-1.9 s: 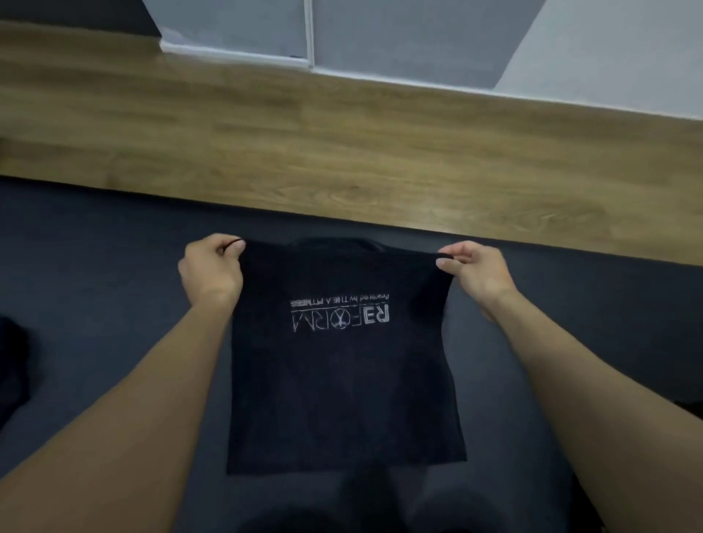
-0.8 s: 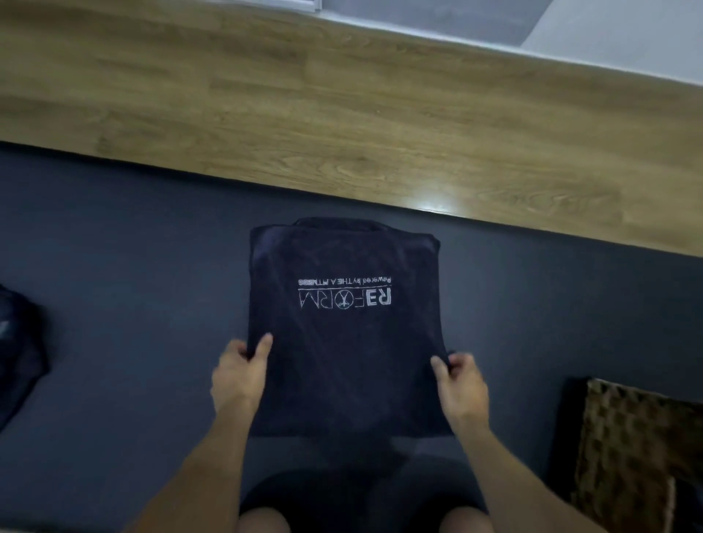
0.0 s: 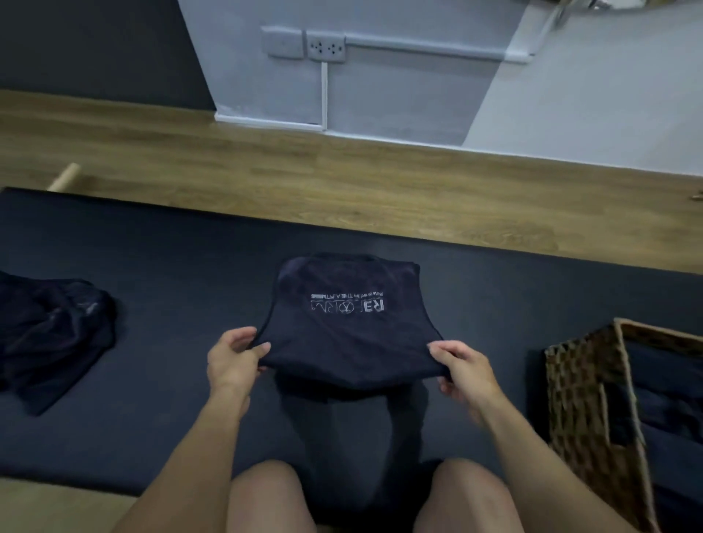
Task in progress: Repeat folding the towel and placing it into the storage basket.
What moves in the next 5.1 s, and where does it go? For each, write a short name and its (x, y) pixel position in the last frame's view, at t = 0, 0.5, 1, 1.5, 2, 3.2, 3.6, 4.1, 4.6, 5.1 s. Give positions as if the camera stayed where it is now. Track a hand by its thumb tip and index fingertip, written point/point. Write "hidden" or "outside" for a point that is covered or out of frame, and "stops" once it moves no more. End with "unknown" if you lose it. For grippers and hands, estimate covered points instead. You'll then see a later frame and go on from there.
navy towel with white logo: (349, 324) (359, 336) (353, 323) (351, 298) (351, 325) (348, 330) (346, 329) (347, 327) (346, 316) (347, 314)
left hand: (266, 345)/(256, 329) (272, 334)/(279, 317) (286, 285)/(283, 284) (304, 243)/(299, 232) (334, 369)/(319, 362) (312, 384)/(306, 385) (327, 403)/(335, 384) (315, 385)/(326, 365) (312, 342)/(320, 336) (315, 370)/(317, 344)
right hand: (432, 352)/(428, 351) (452, 335)/(450, 331) (413, 282)/(420, 288) (408, 305)/(412, 301) (387, 375)/(387, 362) (381, 369)/(398, 390) (388, 370)/(386, 363) (387, 387)/(379, 369) (380, 338)/(382, 334) (385, 365)/(379, 342)

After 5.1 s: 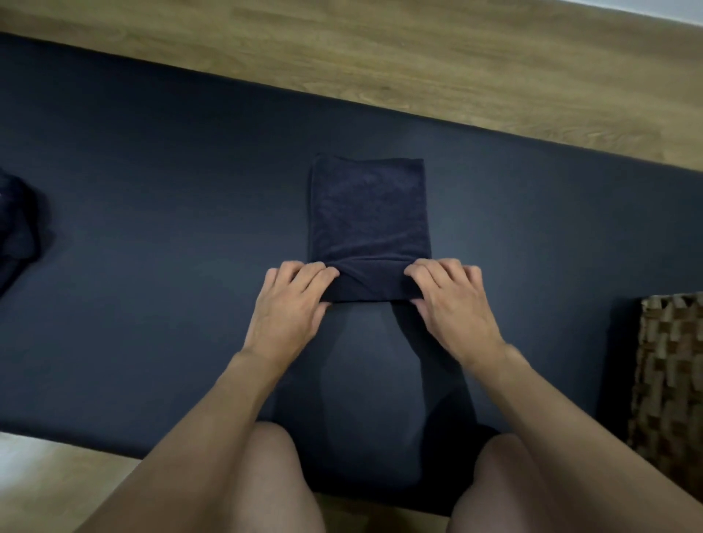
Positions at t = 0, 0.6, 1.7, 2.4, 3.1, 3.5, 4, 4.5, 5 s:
navy towel with white logo: (370, 233) (367, 213) (367, 181) (404, 183) hidden outside outside hidden hidden
left hand: (322, 307)/(326, 273) (311, 228)/(325, 224) (336, 219)/(323, 166) (335, 132)/(336, 178) outside outside outside (485, 200)/(427, 128) outside
right hand: (419, 306)/(414, 275) (416, 226)/(411, 221) (403, 218)/(410, 174) (435, 179)/(444, 173) unknown

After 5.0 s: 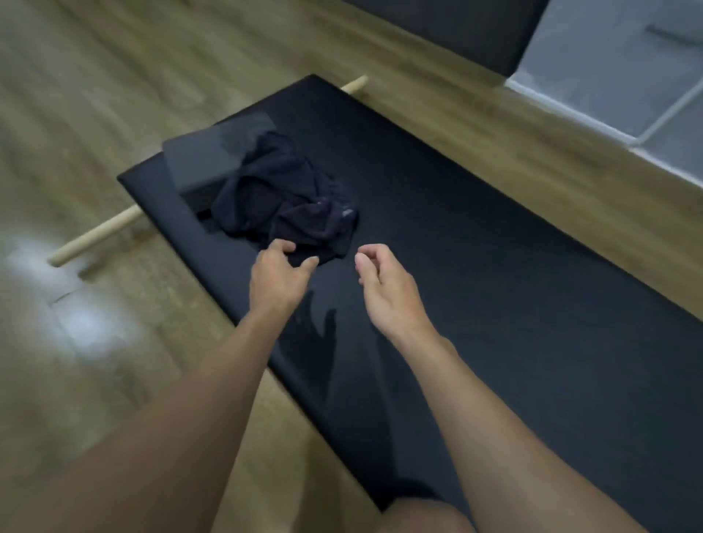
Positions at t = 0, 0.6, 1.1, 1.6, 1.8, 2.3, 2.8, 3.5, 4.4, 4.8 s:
navy towel with white logo: (299, 207) (299, 207) (360, 277) (635, 405) (688, 457) outside outside outside outside outside
left hand: (316, 255)/(291, 245) (288, 267)/(281, 269) (297, 305)/(299, 309) (428, 196)/(435, 199) (566, 125)/(566, 131) (483, 101)/(490, 99) unknown
right hand: (362, 253)/(358, 249) (337, 242)/(348, 239) (444, 347)/(444, 358) unknown

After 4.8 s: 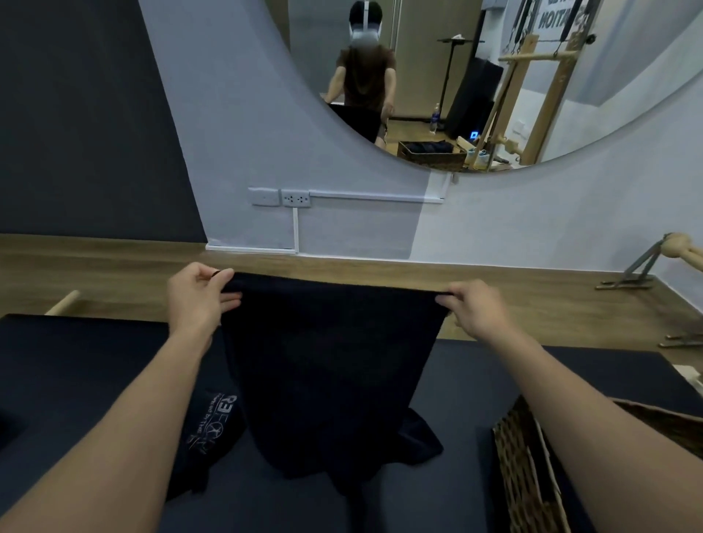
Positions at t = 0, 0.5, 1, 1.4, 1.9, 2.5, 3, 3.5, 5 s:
navy towel with white logo: (332, 368) (361, 176) (376, 288) (363, 455) (344, 412) (344, 412) (344, 412) (341, 397) (345, 430)
left hand: (226, 271)/(222, 280) (219, 47)/(218, 58) (139, 181)/(139, 195) (234, 398)/(235, 407) (269, 347)/(272, 342) (276, 350)/(271, 356) (279, 475)/(267, 485) (274, 420)/(275, 421) (332, 469)/(315, 471)
right hand: (441, 297)/(444, 310) (495, 83)/(488, 81) (556, 244)/(557, 263) (474, 428)/(482, 436) (400, 336)/(404, 338) (396, 345)/(404, 352) (413, 462)/(423, 479) (422, 420)/(419, 414) (377, 482)/(381, 481)

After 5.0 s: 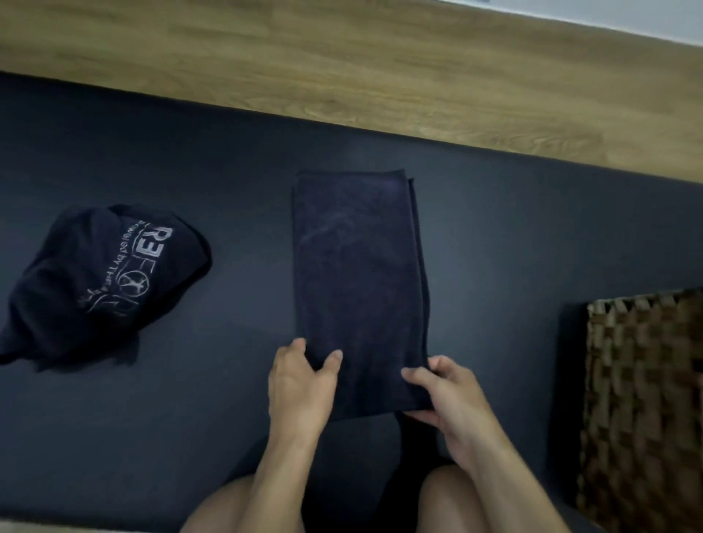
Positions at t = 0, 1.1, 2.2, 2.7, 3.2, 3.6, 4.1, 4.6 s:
navy towel with white logo: (360, 292) (354, 289) (353, 275) (355, 267) (356, 253) (356, 251) (357, 247) (357, 225)
left hand: (337, 346)/(310, 338) (304, 359)/(297, 363) (299, 333)/(300, 323) (300, 355)/(302, 323) (301, 283)/(312, 271) (295, 279)/(306, 273) (303, 276)/(312, 249) (319, 248)/(315, 216)
right hand: (404, 372)/(412, 372) (402, 356)/(429, 389) (407, 343)/(396, 327) (407, 374)/(402, 333) (408, 284)/(398, 275) (395, 293)/(389, 276) (390, 306)/(390, 271) (385, 222)/(381, 216)

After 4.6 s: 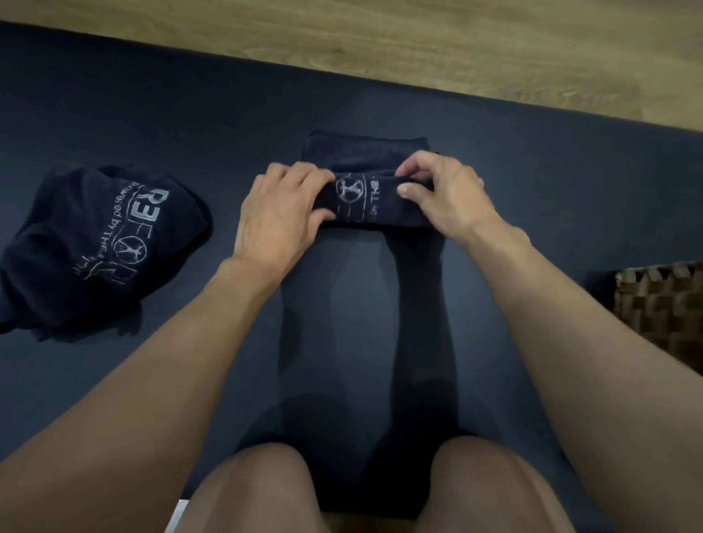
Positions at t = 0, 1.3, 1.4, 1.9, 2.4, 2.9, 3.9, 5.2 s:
navy towel with white logo: (368, 187) (368, 166) (368, 163) (386, 166) outside outside outside hidden
navy towel with white logo: (101, 247) (101, 247) (101, 247) (101, 247) (101, 247) hidden hidden (116, 230)
left hand: (327, 212)/(322, 177) (299, 128)/(324, 128) (302, 120)/(314, 118) (355, 153)/(338, 131) (699, 137)/(629, 202) outside outside (62, 291)/(48, 300)
right hand: (399, 183)/(395, 177) (393, 201)/(403, 150) (397, 195)/(403, 142) (431, 128)/(431, 139) outside unknown

